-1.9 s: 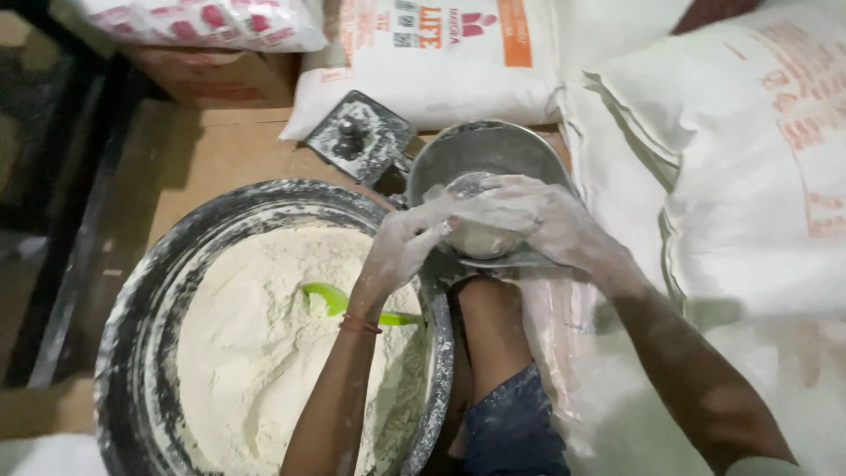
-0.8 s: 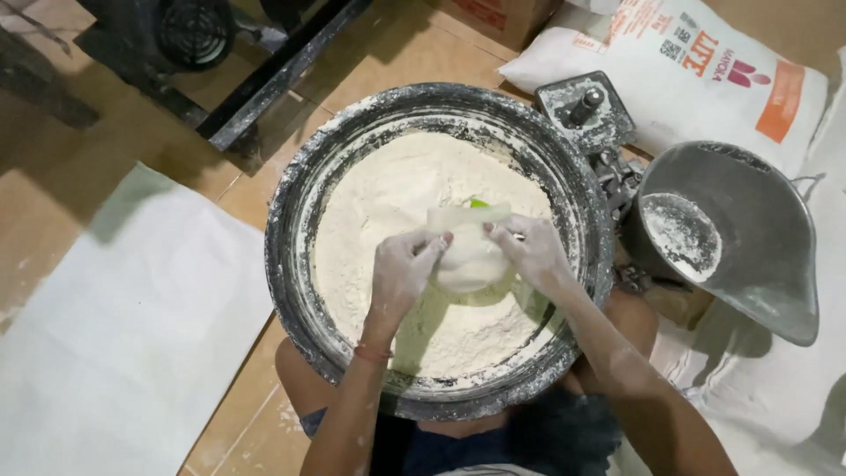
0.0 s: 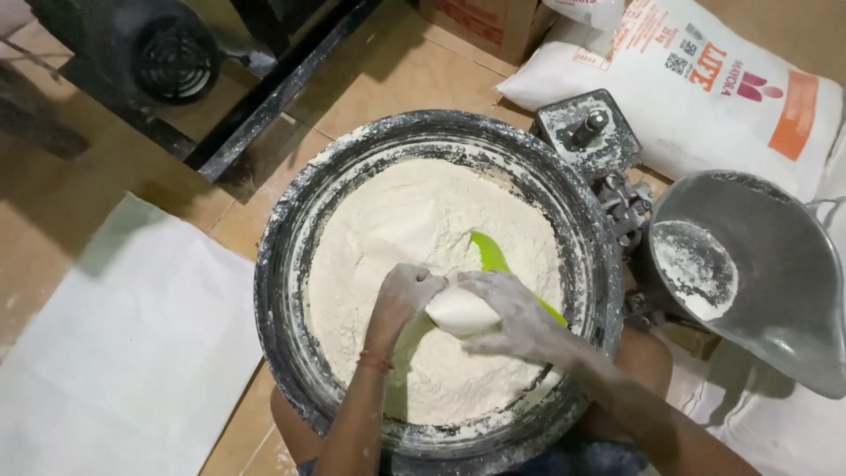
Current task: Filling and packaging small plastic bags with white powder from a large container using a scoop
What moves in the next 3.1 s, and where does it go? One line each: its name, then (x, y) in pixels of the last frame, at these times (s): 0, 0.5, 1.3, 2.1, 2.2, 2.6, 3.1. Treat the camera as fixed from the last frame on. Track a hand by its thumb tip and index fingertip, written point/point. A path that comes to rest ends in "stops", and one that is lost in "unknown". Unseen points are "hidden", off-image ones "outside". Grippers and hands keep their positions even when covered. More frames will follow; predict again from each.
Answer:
small plastic bag packed with white powder: (461, 308) (458, 267) (433, 229) (76, 413) (89, 444) outside outside
left hand: (444, 285)/(432, 300) (476, 276)/(433, 227) (421, 187)/(409, 195) outside/(21, 419) (11, 423)/(35, 441) outside outside
right hand: (465, 350)/(463, 285) (461, 285)/(462, 267) (445, 291)/(451, 289) (176, 411)/(185, 394) (181, 441)/(182, 422) (243, 436)/(250, 438) outside/(211, 429)

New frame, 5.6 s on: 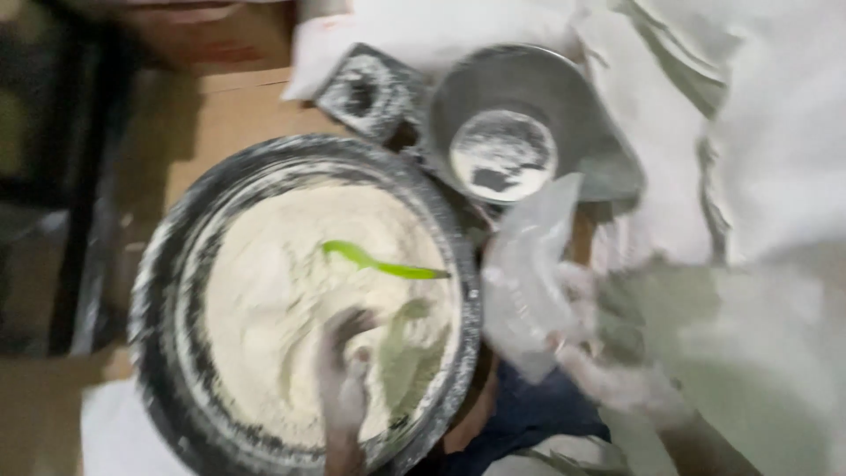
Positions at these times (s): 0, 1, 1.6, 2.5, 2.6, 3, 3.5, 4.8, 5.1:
clear open plastic bag: (531, 278) (149, 462) (112, 454) (251, 351) (267, 336) (280, 331) (226, 344) (265, 354) (264, 340)
green plastic scoop: (370, 262) hidden (349, 262) (338, 292) (327, 275) (208, 334) (153, 381) (336, 275) (229, 309)
left hand: (353, 347)/(356, 311) outside outside/(63, 464) (248, 367)/(225, 325) (261, 357)/(239, 317) (275, 344)/(248, 300) (235, 369)/(201, 314) (240, 379)/(237, 333) (235, 357)/(229, 305)
right hand: (558, 341)/(565, 301) (184, 396)/(184, 384) (489, 265)/(492, 271) (366, 262)/(389, 256) (363, 239)/(389, 237) (284, 247)/(330, 252) (250, 316)/(288, 316) (375, 235)/(404, 232) (306, 235)/(369, 226)

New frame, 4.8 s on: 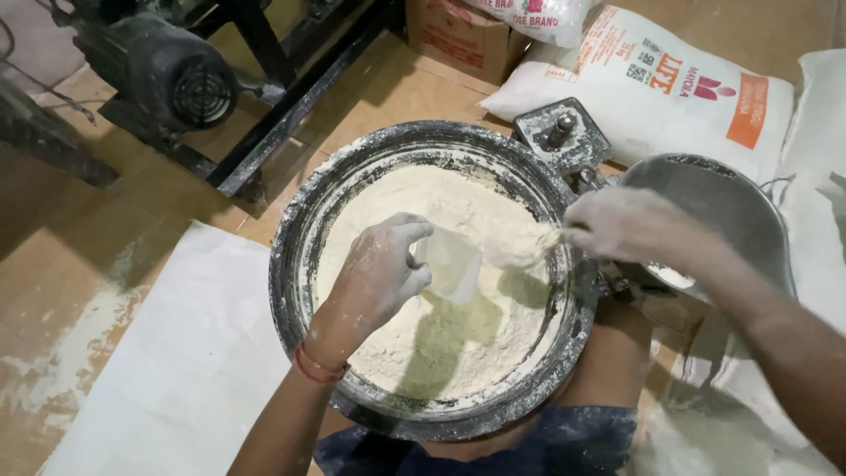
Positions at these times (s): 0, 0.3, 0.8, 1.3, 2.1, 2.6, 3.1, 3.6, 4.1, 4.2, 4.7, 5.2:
clear open plastic bag: (449, 264) (456, 253) (438, 253) (427, 229) (435, 244) (415, 253) (401, 238) (438, 255) (424, 247) (421, 247) (418, 252) (426, 247)
green plastic scoop: (535, 242) (549, 202) (436, 220) (528, 219) (535, 243) (509, 230) (483, 218) (479, 316) (514, 247) (492, 232) (425, 227) (480, 297)
left hand: (424, 270)/(437, 237) (433, 252)/(446, 215) (427, 233)/(433, 205) (405, 238)/(409, 196) (406, 267)/(422, 221) (404, 250)/(411, 209) (383, 248)/(379, 207) (413, 281)/(413, 235) (410, 271)/(410, 222) (418, 266)/(413, 219) (401, 265)/(400, 218) (400, 267)/(399, 221)
right hand: (565, 234)/(580, 247) (591, 193)/(652, 212) (476, 229)/(488, 246) (575, 214)/(587, 229) (564, 235)/(616, 252) (458, 221)/(455, 241) (541, 227)/(555, 255) (495, 320)/(511, 323) (549, 236)/(550, 233) (526, 220)/(543, 221) (479, 251)/(483, 268) (579, 327)/(591, 343)

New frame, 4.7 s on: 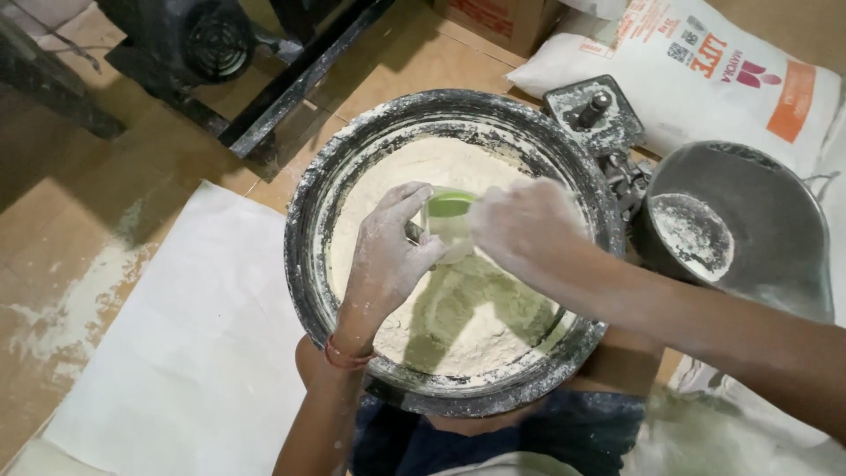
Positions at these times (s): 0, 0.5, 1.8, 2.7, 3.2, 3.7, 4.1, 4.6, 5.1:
clear open plastic bag: (451, 230) (458, 226) (450, 215) (456, 197) (466, 184) (466, 215) (471, 214) (698, 107) (797, 193)
green plastic scoop: (453, 204) (498, 279) (488, 177) (552, 252) stops
left hand: (432, 242)/(433, 192) (431, 244)/(431, 195) (420, 227)/(421, 180) (397, 176)/(393, 177) (419, 175)/(399, 173) (411, 214)/(408, 211) (416, 195)/(413, 195) (693, 22)/(663, 26) (816, 137)/(803, 131)
right hand: (512, 232)/(513, 250) (601, 316)/(612, 333) (569, 214)/(571, 222) (499, 157)/(526, 172) (522, 161)/(520, 153) (516, 182)/(526, 188) (528, 185)/(534, 194) (838, 73)/(831, 77) outside

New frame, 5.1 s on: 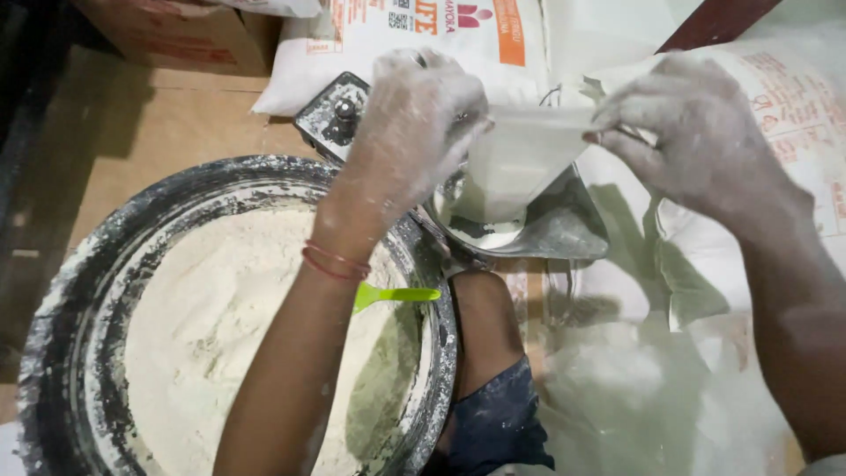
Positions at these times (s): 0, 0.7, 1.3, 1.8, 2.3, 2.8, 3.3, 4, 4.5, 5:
clear open plastic bag: (516, 165) (515, 233) (515, 233) (488, 204) (274, 395) (255, 449) (251, 444) (239, 419) (252, 404) (225, 407)
green plastic scoop: (387, 294) (387, 294) (387, 294) (387, 294) (387, 294) (363, 269) (352, 300) (261, 342) (334, 317) (391, 297)
left hand: (491, 124)/(477, 125) (268, 396)/(264, 365) (471, 329)/(474, 281) (440, 190)/(453, 189) (212, 457)/(231, 408) outside/(193, 432) outside/(198, 428) (195, 443)/(195, 390) (198, 470)/(212, 424) outside
right hand: (588, 132)/(596, 138) (449, 377)/(454, 354) (619, 228)/(629, 178) (544, 173)/(535, 166) (295, 356)/(297, 355) (381, 283)/(401, 281) (359, 324)/(384, 320) (295, 400)/(301, 390) (305, 397)/(261, 388) (248, 362)/(277, 360)

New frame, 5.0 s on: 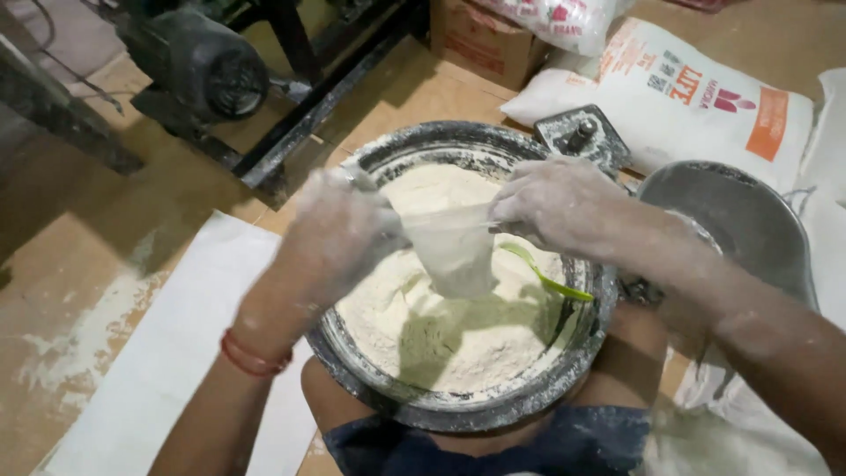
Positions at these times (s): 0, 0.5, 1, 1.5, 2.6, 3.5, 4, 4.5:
clear open plastic bag: (453, 249) (609, 184) (756, 216) (734, 246) (734, 246) (712, 256) (715, 253) (712, 248)
green plastic scoop: (542, 275) (542, 275) (542, 275) (542, 275) (519, 272) outside outside (790, 198)
left hand: (410, 250)/(399, 250) (591, 157)/(555, 146) (747, 182)/(732, 174) (503, 258)/(501, 238) (389, 324)/(387, 313) (732, 205)/(715, 223) (724, 206)/(724, 185) (728, 206)/(756, 213)
right hand: (501, 219)/(510, 233) (704, 181)/(690, 181) outside (678, 322)/(687, 293) (536, 276)/(547, 292) outside outside outside

